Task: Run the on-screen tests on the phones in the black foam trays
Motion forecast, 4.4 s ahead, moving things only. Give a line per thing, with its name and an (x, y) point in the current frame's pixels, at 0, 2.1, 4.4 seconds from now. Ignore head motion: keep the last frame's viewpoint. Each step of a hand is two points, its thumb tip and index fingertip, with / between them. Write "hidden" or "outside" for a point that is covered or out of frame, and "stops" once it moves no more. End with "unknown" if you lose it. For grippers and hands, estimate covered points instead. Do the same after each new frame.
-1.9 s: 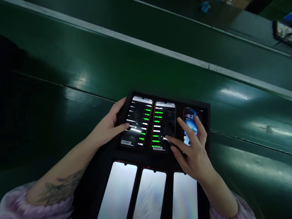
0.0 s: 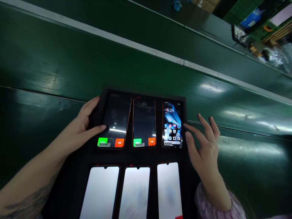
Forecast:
right hand: (187, 132)/(183, 125) (182, 137)/(179, 127) (181, 136)/(176, 126)

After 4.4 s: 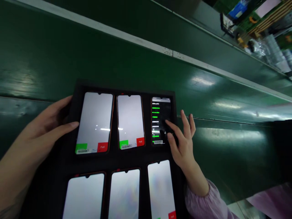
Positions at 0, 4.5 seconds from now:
left hand: (83, 120)/(74, 98) (107, 186)/(105, 160)
right hand: (171, 133)/(165, 122) (189, 190)/(186, 160)

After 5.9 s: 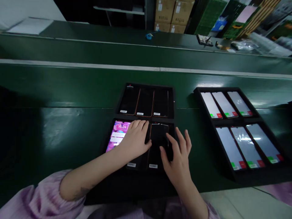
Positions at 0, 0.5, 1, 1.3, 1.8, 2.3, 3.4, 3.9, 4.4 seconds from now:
black foam tray of six phones: (142, 120) (142, 120) (142, 120) (143, 121) (139, 139) stops
left hand: (147, 137)/(148, 123) (146, 138)/(148, 125) (138, 126)/(142, 116) (110, 113)/(111, 108) (125, 117)/(115, 101) (129, 112)/(121, 96) (127, 116)/(120, 98) (131, 118)/(121, 98) (116, 116)/(107, 102)
right hand: (163, 145)/(165, 134) (170, 139)/(171, 129) (172, 132)/(176, 122) (171, 121)/(174, 114) (157, 120)/(162, 114) (153, 116)/(159, 109) (153, 116)/(147, 118) (144, 115)/(143, 114) (144, 120)/(142, 116)

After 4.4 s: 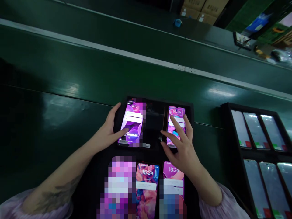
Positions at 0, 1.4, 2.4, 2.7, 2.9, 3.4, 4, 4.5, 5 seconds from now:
black foam tray of six phones: (150, 156) (154, 130) (154, 123) stops
left hand: (129, 124)/(119, 101) (117, 125)/(113, 111) (116, 141)/(105, 118) (118, 155)/(106, 126) (117, 164)/(107, 131) (118, 171)/(110, 136) (121, 164)/(111, 131) (130, 154)/(113, 123) (127, 151)/(107, 117)
right hand: (163, 139)/(161, 132) (185, 127)/(191, 112) (182, 166)/(175, 155) (183, 169)/(174, 158) (168, 181)/(158, 174) (157, 176)/(149, 168) (159, 172)/(152, 164) (161, 164)/(157, 156) (159, 164)/(156, 157)

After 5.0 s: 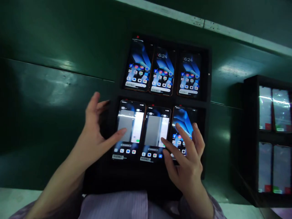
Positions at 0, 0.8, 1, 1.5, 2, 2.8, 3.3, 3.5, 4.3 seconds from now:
left hand: (127, 132)/(98, 91) (117, 124)/(100, 92) (116, 122)/(103, 94) (115, 121)/(102, 93) (108, 112)/(107, 95) (111, 110)/(108, 95) (108, 106)/(107, 94) unknown
right hand: (165, 147)/(162, 140) (157, 150)/(155, 138) (157, 150)/(157, 138) (196, 158)/(184, 155) (192, 162)/(184, 164) (192, 157)/(181, 154) (195, 151)/(185, 148) (188, 153)/(180, 144) (198, 146)/(191, 137)

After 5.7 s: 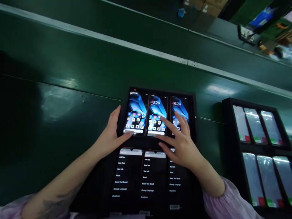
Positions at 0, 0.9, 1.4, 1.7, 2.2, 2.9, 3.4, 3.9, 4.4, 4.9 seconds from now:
left hand: (133, 128)/(120, 103) (137, 123)/(119, 98) (129, 116)/(122, 98) (133, 108)/(124, 94) (135, 108)/(124, 93) (139, 113)/(124, 91) (134, 107)/(126, 92) (133, 107)/(125, 93) stops
right hand: (161, 140)/(156, 137) (189, 136)/(181, 136) (191, 129)/(183, 126) (162, 122)/(158, 116) (163, 121)/(160, 116) (167, 118)/(165, 116) (165, 122)/(162, 115) (184, 122)/(179, 117) (188, 120)/(181, 118) (183, 121)/(180, 115)

